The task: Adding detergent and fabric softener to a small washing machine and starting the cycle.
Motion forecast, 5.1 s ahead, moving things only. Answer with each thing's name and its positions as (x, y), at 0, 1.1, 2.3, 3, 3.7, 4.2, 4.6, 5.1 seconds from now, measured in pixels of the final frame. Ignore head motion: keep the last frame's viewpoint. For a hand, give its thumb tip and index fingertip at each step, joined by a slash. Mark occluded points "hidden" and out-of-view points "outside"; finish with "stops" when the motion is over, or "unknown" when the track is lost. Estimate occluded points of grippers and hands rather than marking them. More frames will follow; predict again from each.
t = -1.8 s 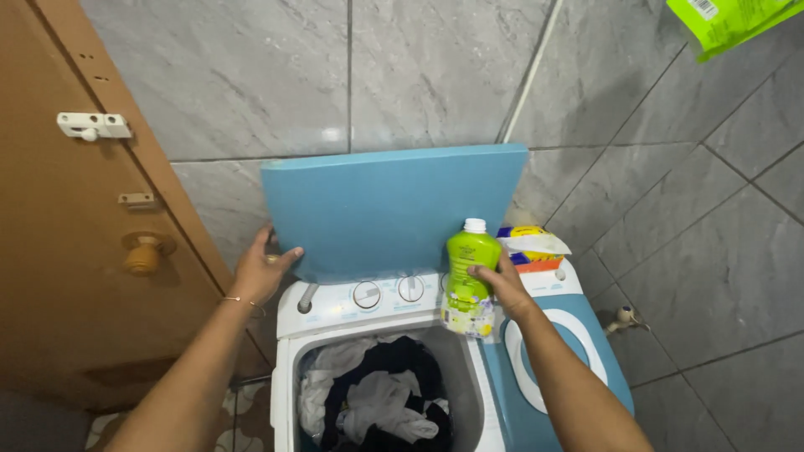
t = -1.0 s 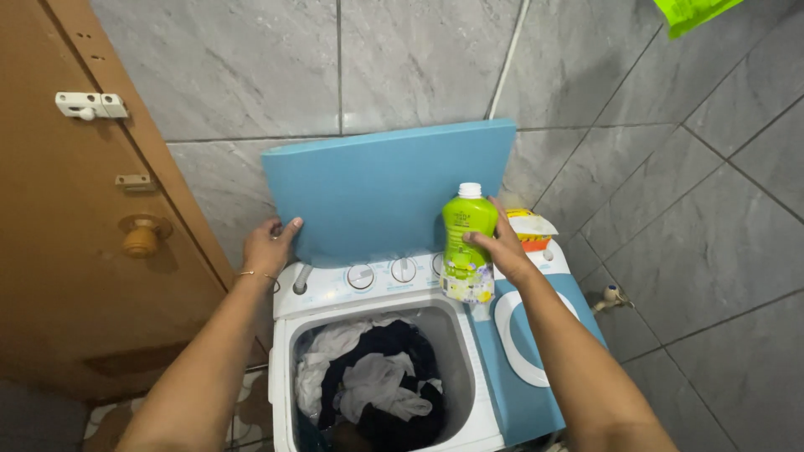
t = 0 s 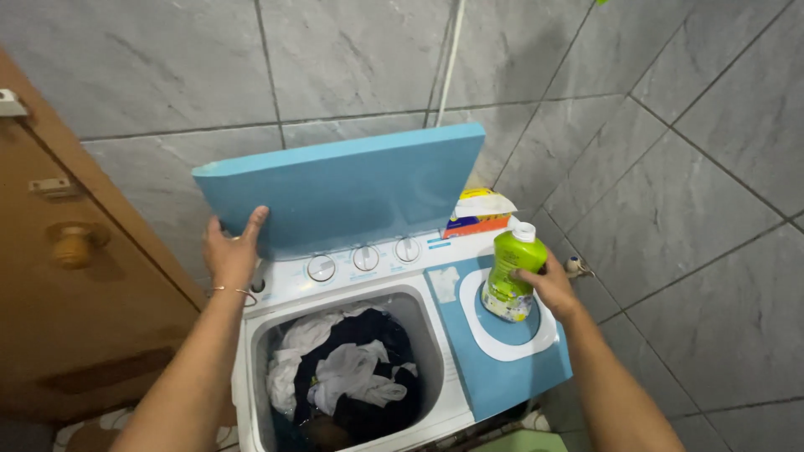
blue washing machine lid: (345, 195) (342, 179) (353, 189) (353, 189) (364, 191) (332, 273) (386, 376) (402, 383)
green plastic bottle: (514, 272) (522, 280) (545, 291) stops
gold bottle cap: hidden hidden hidden (507, 334) (538, 344) stops
left hand: (269, 213)/(221, 213) (265, 177)/(236, 198) (255, 190)/(199, 192) (441, 290)/(422, 272) (402, 188)/(370, 151) (352, 193)/(320, 196) (381, 296)/(356, 307) (399, 312)/(379, 297)
right hand: (514, 272)/(520, 245) (516, 300)/(532, 273) (433, 230)/(462, 185) (491, 345)/(503, 319) (521, 348)/(548, 335) (502, 343)/(499, 334) (492, 402)/(496, 405) (485, 405)/(508, 432)

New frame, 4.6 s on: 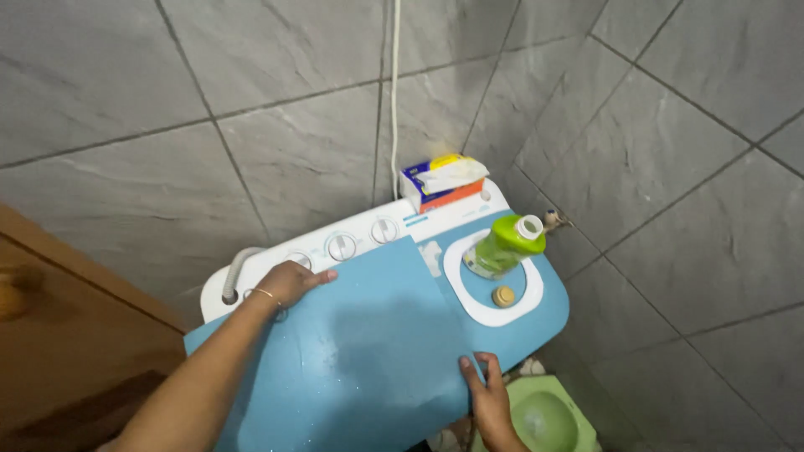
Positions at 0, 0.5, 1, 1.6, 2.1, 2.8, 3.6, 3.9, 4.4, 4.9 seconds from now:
blue washing machine lid: (345, 358) (351, 365) (353, 346) (340, 290) stops
black-handled scissors: hidden hidden hidden hidden hidden hidden hidden outside (650, 227) (777, 159)
left hand: (335, 277)/(314, 292) (356, 289)/(336, 278) (366, 316)/(372, 271) (556, 442)/(587, 427) outside outside outside (606, 448)/(635, 431) (634, 188)/(649, 163) outside
right hand: (465, 359)/(470, 360) (458, 363)/(486, 383) (452, 347)/(489, 356) outside outside outside unknown

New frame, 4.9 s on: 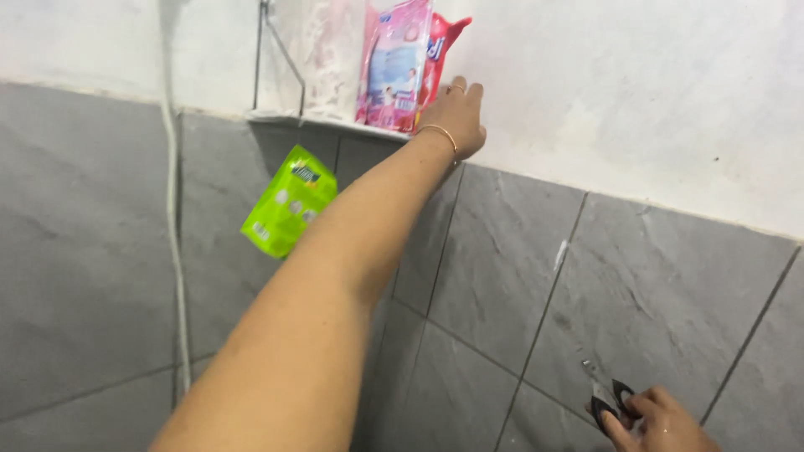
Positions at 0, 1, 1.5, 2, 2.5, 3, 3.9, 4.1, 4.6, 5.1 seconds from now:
black-handled scissors: (607, 394) (569, 358) (589, 328) (414, 414) outside outside outside outside outside outside
red fabric softener pouch: (437, 63) (452, 83) (411, 284) outside outside outside outside outside outside outside
left hand: (478, 129)/(477, 98) (442, 21)/(448, 22) (413, 215)/(419, 210) outside outside outside outside outside outside outside
right hand: (612, 425)/(633, 417) (599, 364)/(603, 345) (603, 350)/(625, 336) (399, 451)/(429, 437) outside outside outside outside outside outside

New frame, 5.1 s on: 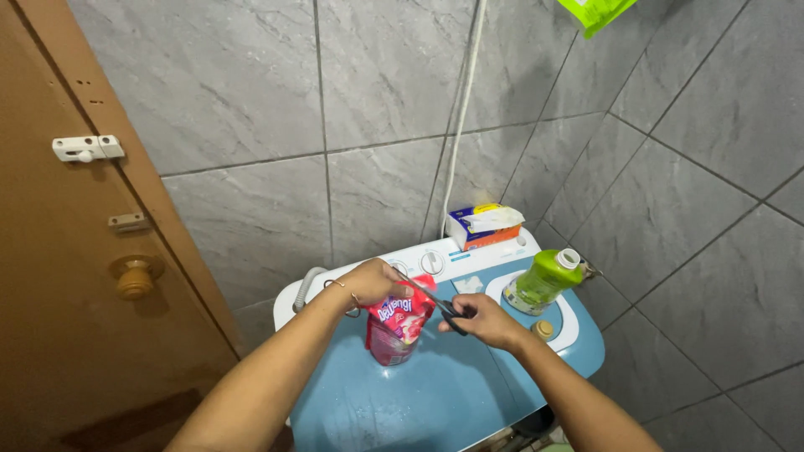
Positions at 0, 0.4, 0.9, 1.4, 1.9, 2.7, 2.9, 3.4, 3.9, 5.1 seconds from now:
black-handled scissors: (440, 304) (467, 327) (453, 317) (474, 341) stops
red fabric softener pouch: (398, 323) (395, 322) (398, 303) (505, 272) (646, 267) (644, 270) (645, 261) (639, 259) (647, 255) (663, 252)
left hand: (410, 295)/(408, 296) (397, 295)/(389, 292) (421, 250)/(414, 259) (516, 221)/(517, 229) (666, 210)/(660, 217) (663, 222)/(657, 217) (658, 216)/(649, 208) (633, 213)/(626, 216) stops
right hand: (441, 327)/(469, 321) (477, 339)/(486, 337) (456, 343)/(466, 316) (470, 358)/(475, 315) (615, 308)/(609, 282) (664, 303)/(630, 293) (677, 291)/(639, 285) (679, 280)/(653, 287) (689, 272)/(666, 279) (708, 257)/(689, 265)

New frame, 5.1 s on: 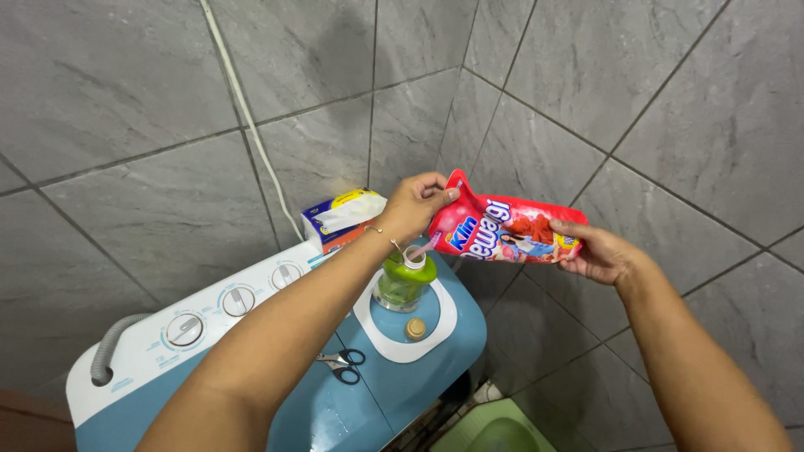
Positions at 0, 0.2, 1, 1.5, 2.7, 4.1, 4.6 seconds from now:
red fabric softener pouch: (505, 227) (506, 227) (514, 220) (515, 217) (519, 208) (508, 193) (495, 195)
left hand: (457, 193)/(457, 197) (456, 193)/(457, 196) (455, 190)/(457, 193) (453, 190)/(454, 193) (450, 191)/(451, 193) (431, 196)/(433, 195) (417, 204)/(417, 202)
right hand: (555, 222)/(544, 230) (556, 218)/(546, 227) (563, 207)/(555, 215) (565, 201)/(558, 208) (569, 180)/(563, 190) (560, 154)/(552, 154) (542, 154)/(539, 152)

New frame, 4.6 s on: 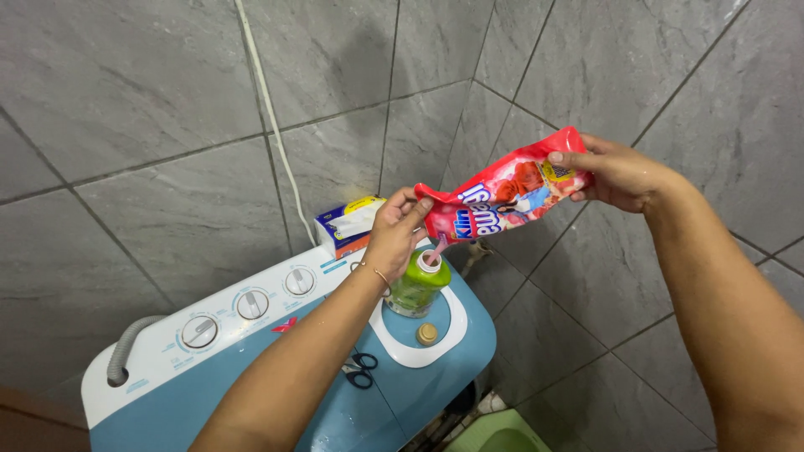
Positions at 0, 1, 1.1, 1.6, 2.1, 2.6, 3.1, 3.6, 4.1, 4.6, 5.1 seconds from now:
red fabric softener pouch: (505, 195) (484, 191) (484, 192) (479, 196) (475, 200) (469, 202) (468, 202) (470, 204) (470, 209) (475, 198) (471, 193)
left hand: (427, 201)/(427, 199) (404, 211)/(406, 206) (403, 212)/(406, 208) (401, 218)/(403, 209) (400, 220)/(401, 210) (408, 229)/(408, 214) (407, 232)/(405, 186) (481, 203)/(475, 138) (501, 181)/(498, 154) (484, 159)/(476, 149) (478, 153)/(469, 145)
right hand: (553, 155)/(549, 154) (524, 154)/(528, 146) (523, 155)/(527, 147) (513, 163)/(521, 149) (507, 172)/(517, 156) (504, 178)/(514, 158) (510, 200)/(513, 159) (505, 197)/(516, 147) (507, 227)/(514, 158) (513, 211)/(518, 167) (517, 209)/(526, 176)

